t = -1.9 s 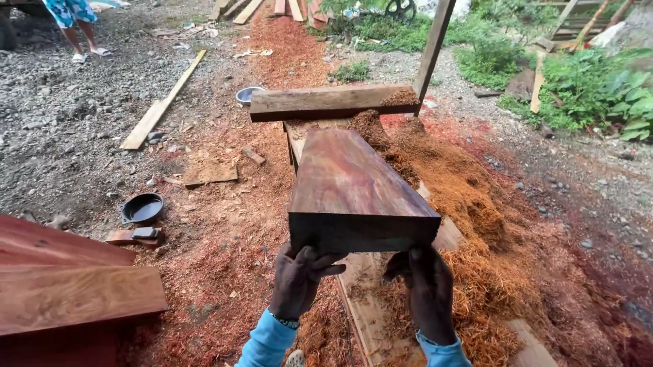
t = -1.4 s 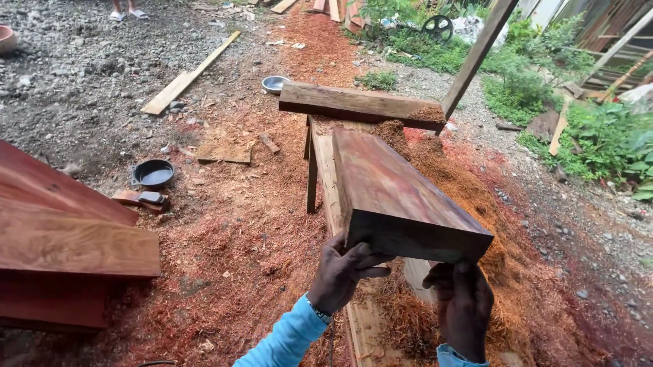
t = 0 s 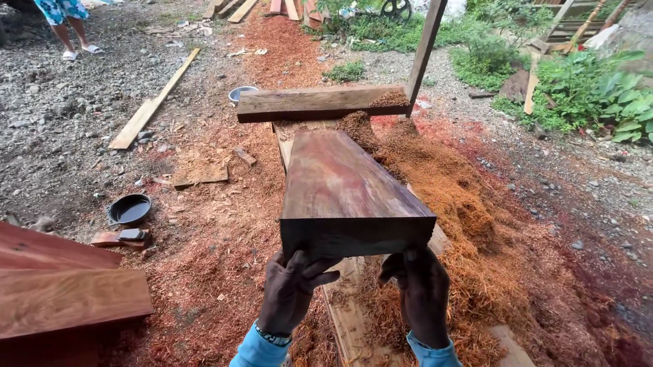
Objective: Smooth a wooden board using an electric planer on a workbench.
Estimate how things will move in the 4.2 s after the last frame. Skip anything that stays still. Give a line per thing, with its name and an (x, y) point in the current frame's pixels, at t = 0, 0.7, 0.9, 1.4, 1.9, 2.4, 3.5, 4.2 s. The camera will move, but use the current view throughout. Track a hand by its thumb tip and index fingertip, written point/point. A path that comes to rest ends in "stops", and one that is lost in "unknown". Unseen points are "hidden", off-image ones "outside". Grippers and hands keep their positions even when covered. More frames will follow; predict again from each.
thick reddish-brown wooden board: (341, 185) (335, 184) (333, 185) (331, 184) (326, 185) (326, 185) (314, 195) (316, 192)
left hand: (297, 256)/(312, 241) (256, 257)/(274, 250) (257, 258)/(274, 258) (270, 253)/(286, 239) (274, 249)/(288, 246) (275, 249)/(290, 235) (288, 254)/(303, 239) (286, 254)/(304, 240)
right hand: (413, 253)/(400, 261) (385, 259)/(373, 263) (384, 260)/(374, 261) (388, 258)/(378, 257) (393, 256)/(382, 255) (394, 257)/(382, 252) (412, 254)/(401, 243) (408, 258)/(396, 250)

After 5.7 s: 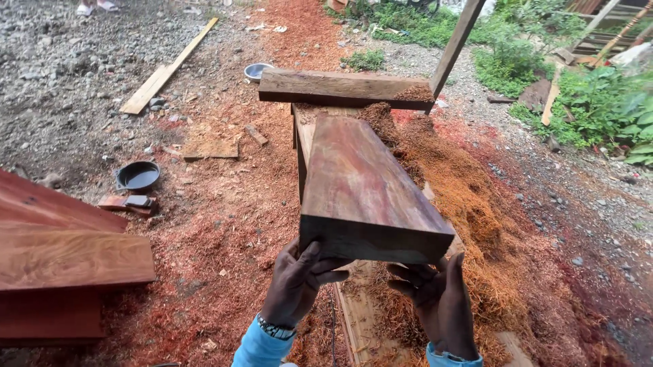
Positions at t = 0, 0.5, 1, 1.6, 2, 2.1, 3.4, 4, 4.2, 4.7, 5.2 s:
thick reddish-brown wooden board: (360, 177) (323, 196) (321, 214) (321, 187) (331, 175) (335, 178) (328, 157) (321, 157) (325, 157) stops
left hand: (312, 245)/(328, 233) (257, 277)/(276, 270) (277, 298)/(286, 303) (309, 280)/(337, 293) (320, 257)/(358, 262) (322, 256)/(359, 261) (319, 230)/(363, 232) (317, 232)/(363, 226) (317, 229)/(364, 226) (317, 231)/(364, 233) (320, 233)/(366, 231)
right hand: (459, 256)/(416, 244) (372, 276)/(360, 277) (336, 331)/(361, 306) (312, 285)/(355, 234) (369, 229)/(367, 201) (376, 218)/(366, 195) (367, 151)/(351, 148) (366, 152)/(350, 148) (369, 152)/(352, 150) (366, 156)/(351, 153) (364, 162)/(349, 158)

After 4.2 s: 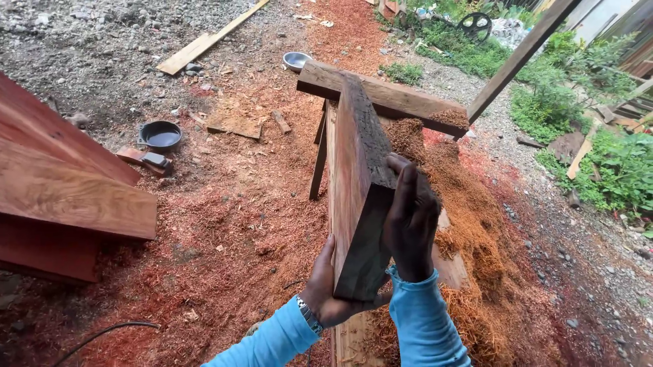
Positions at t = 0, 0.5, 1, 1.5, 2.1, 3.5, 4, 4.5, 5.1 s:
thick reddish-brown wooden board: (360, 163) (363, 162) (364, 164) (364, 165) (364, 163) (360, 182) (357, 213) (354, 219) (372, 210)
left hand: (332, 233)/(380, 242) (331, 235)/(379, 249) (334, 238)/(381, 248) (336, 239)/(382, 247) (333, 239)/(379, 250) (317, 262)/(334, 277) (312, 286)/(297, 296) (308, 296)/(301, 310) (337, 327)/(329, 302)
right hand: (413, 170)/(392, 163) (409, 173)/(391, 167) (405, 179)/(387, 171) (406, 182)/(388, 173) (401, 178)/(386, 171) (435, 278)/(417, 261) (369, 328)/(379, 328) (359, 337)/(375, 331) (353, 340)/(368, 324)

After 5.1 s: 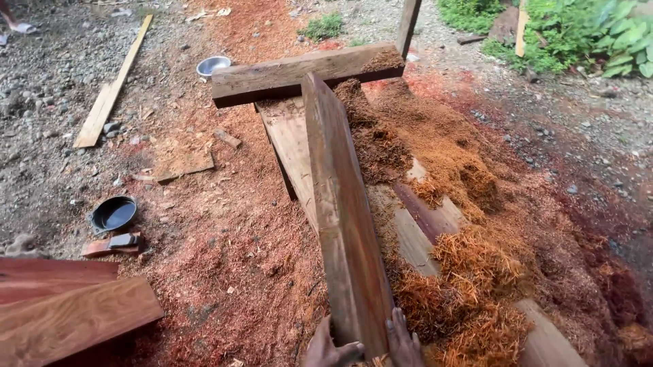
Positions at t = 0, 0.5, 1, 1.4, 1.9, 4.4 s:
thick reddish-brown wooden board: (344, 204) (352, 211) (367, 205) (366, 206) (376, 199) (352, 233)
left hand: (358, 345)/(342, 320) (370, 331)/(351, 317) (400, 323)/(370, 281) (405, 309)/(369, 274) (414, 304)/(377, 271) outside
right hand: (384, 335)/(391, 311) (399, 325)/(398, 313) (411, 364)/(411, 316) (404, 347)/(409, 316) (415, 345)/(413, 318) unknown

